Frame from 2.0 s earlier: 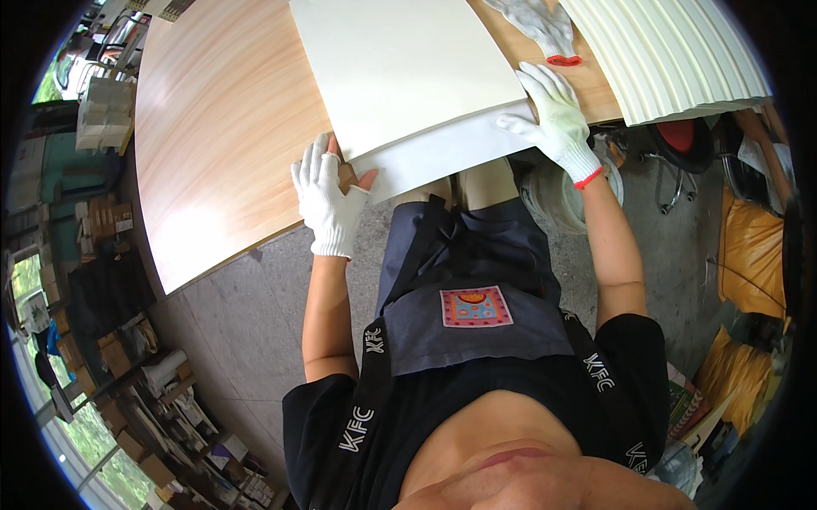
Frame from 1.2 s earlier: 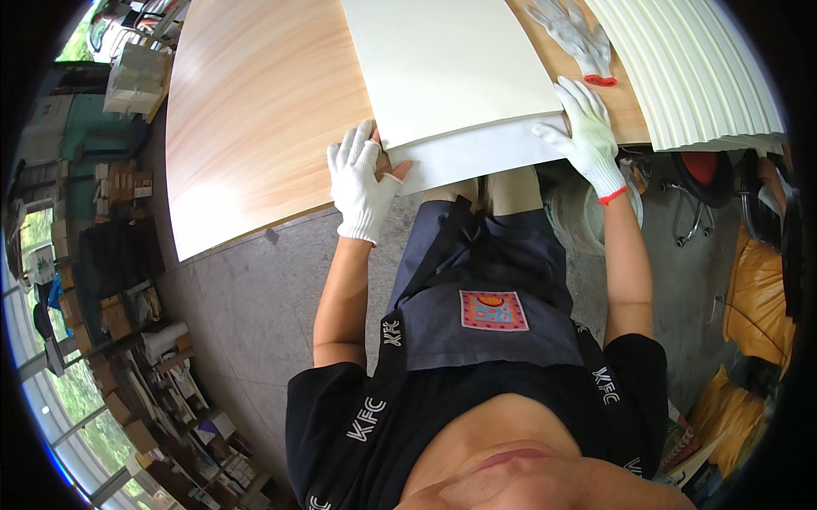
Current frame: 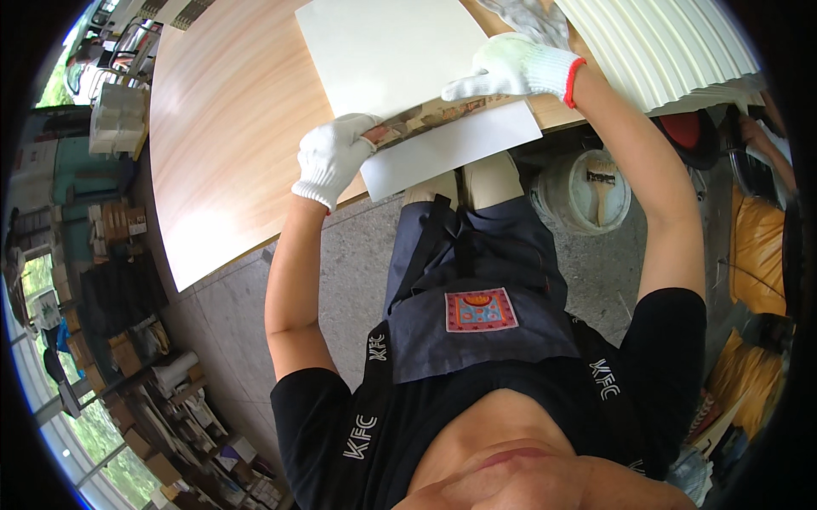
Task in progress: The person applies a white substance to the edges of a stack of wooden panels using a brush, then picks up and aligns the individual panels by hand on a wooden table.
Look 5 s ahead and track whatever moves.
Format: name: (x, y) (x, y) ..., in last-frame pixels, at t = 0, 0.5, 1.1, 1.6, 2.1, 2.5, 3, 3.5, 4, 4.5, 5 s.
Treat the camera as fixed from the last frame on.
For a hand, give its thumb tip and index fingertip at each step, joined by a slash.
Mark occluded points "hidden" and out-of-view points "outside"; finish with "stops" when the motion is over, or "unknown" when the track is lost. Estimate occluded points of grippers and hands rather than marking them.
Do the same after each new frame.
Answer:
thick white paper pad: (393, 61) (393, 61) (393, 61) (393, 61) (393, 61) (393, 61) (393, 61) (393, 61) (393, 61) (393, 61) (395, 39)
loose white glove with red cuff: (534, 20) (534, 20) (534, 20) (485, 87) (328, 152) (413, 119) (495, 91) (330, 140) (515, 70) (557, 45) (557, 45)
printed paper strip with white back: (431, 117) (428, 113) (423, 120) (419, 122) (436, 109) (430, 114) (413, 125) (433, 113) (426, 115) (425, 111) (425, 94)
left hand: (376, 133)/(375, 129) (374, 128)/(359, 133) (376, 112)/(424, 103) (380, 115)/(427, 89) (467, 91)/(433, 77) (414, 100)/(434, 89) (404, 98)/(436, 85) (460, 92)/(433, 88) (405, 107)/(440, 92) (377, 157)/(387, 143) (359, 109)/(362, 100)
right hand: (456, 97)/(501, 90) (462, 91)/(476, 85) (479, 58)/(481, 47) (513, 99)/(504, 88) (363, 172)/(353, 155) (428, 141)/(421, 130) (516, 103)/(505, 87) (346, 176)/(338, 164) (541, 85)/(533, 69) (509, 98)/(492, 77) (497, 48)/(491, 28)

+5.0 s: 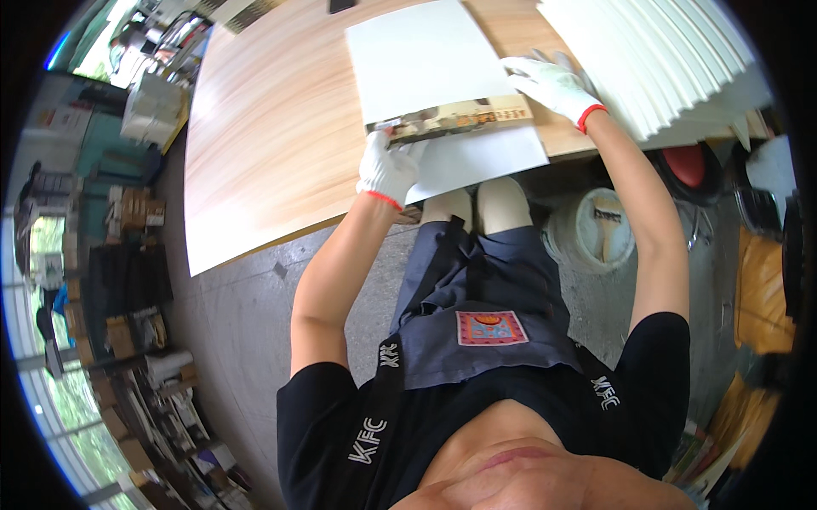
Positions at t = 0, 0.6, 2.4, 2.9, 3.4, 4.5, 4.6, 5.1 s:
thick white paper pad: (428, 64) (272, 148) hidden (280, 139) stops
thick white paper pad: hidden hidden hidden hidden (461, 74) (429, 86) stops
printed paper strip with white back: (449, 119) (299, 205) hidden hidden (274, 211) stops
left hand: (389, 126)/(393, 119) (254, 223)/(258, 215) unknown
right hand: (515, 82)/(512, 64) (334, 158)/(348, 148) (502, 175)/(499, 151) (555, 168)/(542, 152) (512, 48)/(501, 52) (522, 151)/(536, 105) stops

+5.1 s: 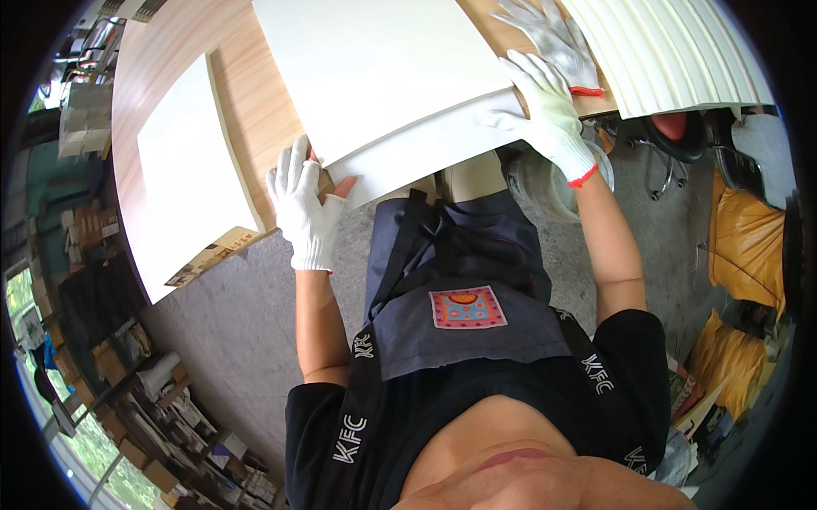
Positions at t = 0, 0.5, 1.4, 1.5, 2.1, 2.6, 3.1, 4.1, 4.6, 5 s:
loose white glove with red cuff: (557, 42) (557, 42) (557, 42) (557, 42) (557, 42) (557, 42) (557, 42) (557, 42) (460, 109) (310, 180)
printed paper strip with white back: (424, 149) (424, 149) (424, 149) (424, 149) (434, 142) (425, 127) (407, 110) (406, 111) (386, 120) (407, 104)
left hand: (351, 180)/(318, 167) (354, 179)/(321, 169) (353, 180)/(317, 154) (352, 179)/(316, 152) (374, 184)/(363, 153) (359, 157)/(348, 153) (345, 127)/(331, 128) (350, 116)/(397, 104) (378, 111)/(408, 83) (401, 96)/(427, 79)

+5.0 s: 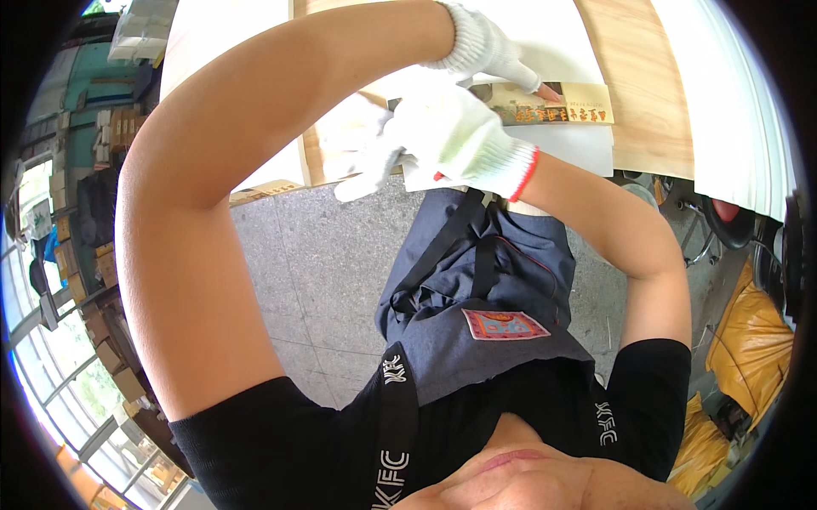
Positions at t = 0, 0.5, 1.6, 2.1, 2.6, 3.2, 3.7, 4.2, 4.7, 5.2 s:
thick white paper pad: (530, 32) (530, 32) (490, 16) (416, 44) (240, 119) (252, 107) (256, 87) (243, 99) stops
loose white glove with red cuff: (377, 147) (570, 130) (664, 94) stops
printed paper strip with white back: (504, 102) (486, 106) (509, 88) (449, 134) (266, 174) (277, 167) (271, 161) (241, 203) stops
left hand: (496, 89)/(524, 81) (514, 125)/(515, 79) (421, 85)/(425, 80) (347, 140)/(349, 126) (210, 189)/(209, 184) (223, 180)/(211, 174) (222, 174)/(213, 166) (307, 3)/outside unknown
right hand: (410, 156)/(392, 135) (600, 130)/(587, 110) (591, 42)/(588, 24) (547, 10)/outside (288, 66)/(309, 50) (306, 76)/(332, 54) (292, 82)/(317, 67) (292, 170)/(306, 118) (460, 185)/(460, 146) (500, 208)/(490, 173)

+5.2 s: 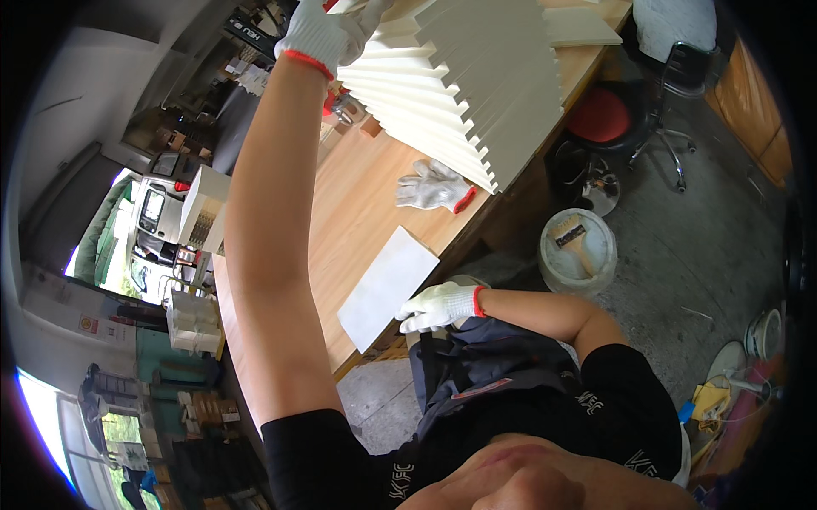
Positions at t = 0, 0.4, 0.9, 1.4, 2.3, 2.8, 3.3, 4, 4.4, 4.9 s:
thick white paper pad: (377, 13) (282, 92) (358, 252) (367, 264) (362, 268) (358, 270) (354, 270) (347, 271) (340, 276) (331, 272)
left hand: outside (258, 116)/(281, 101) (322, 304)/(326, 290) (345, 312)/(329, 311) (376, 341)/(351, 334) (376, 341)/(353, 334) (377, 341)/(354, 334) (376, 340)/(353, 334) (377, 338)/(350, 329) (371, 336)/(342, 323)
right hand: (403, 330)/(404, 319) (420, 269)/(416, 279) (404, 218)/(398, 197) (406, 229)/(413, 209) (437, 261)/(425, 219) (438, 261)/(426, 219) (443, 254)/(424, 218) stops

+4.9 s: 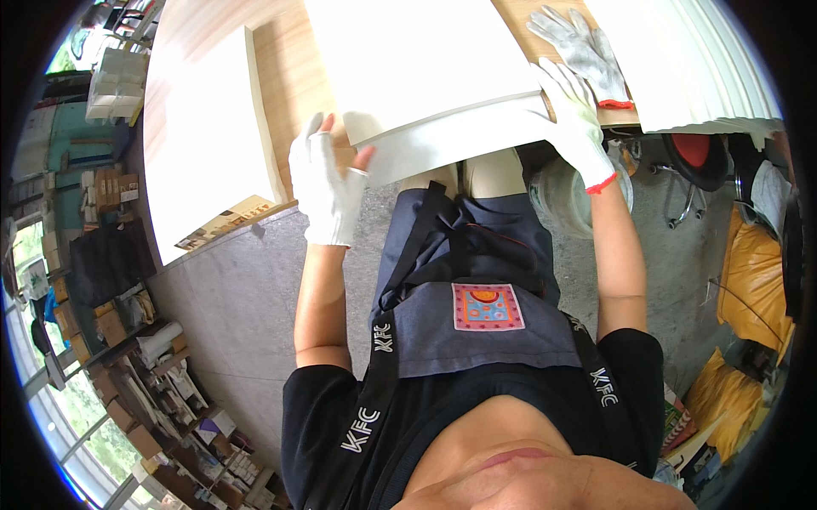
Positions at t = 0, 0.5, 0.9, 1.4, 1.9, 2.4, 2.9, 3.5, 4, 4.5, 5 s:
loose white glove with red cuff: (585, 55) (585, 55) (585, 55) (585, 55) (585, 55) (585, 55) (585, 55) (585, 55) (585, 55) (507, 101) (330, 156)
printed paper strip with white back: (449, 140) (449, 140) (449, 140) (464, 132) (464, 130) (463, 124) (440, 97) (435, 102) (426, 108) (432, 104) (444, 95)
left hand: (376, 159)/(344, 124) (374, 165)/(350, 142) (371, 165)/(348, 143) (404, 173)/(389, 123) (396, 160)/(397, 151) (396, 151)/(390, 144) (382, 104)/(372, 106) (384, 112)/(365, 113) (393, 96)/(438, 89) (440, 90)/(448, 66) (488, 77)/(445, 60)
right hand: (525, 111)/(535, 65) (526, 110)/(536, 65) (525, 108)/(533, 66) (523, 108)/(534, 66) (509, 94)/(504, 69) (509, 88)/(500, 73) (489, 74)/(492, 68) (486, 70)/(485, 67) (487, 60)/(487, 52) (538, 92)/(526, 69) (357, 163)/(306, 160)

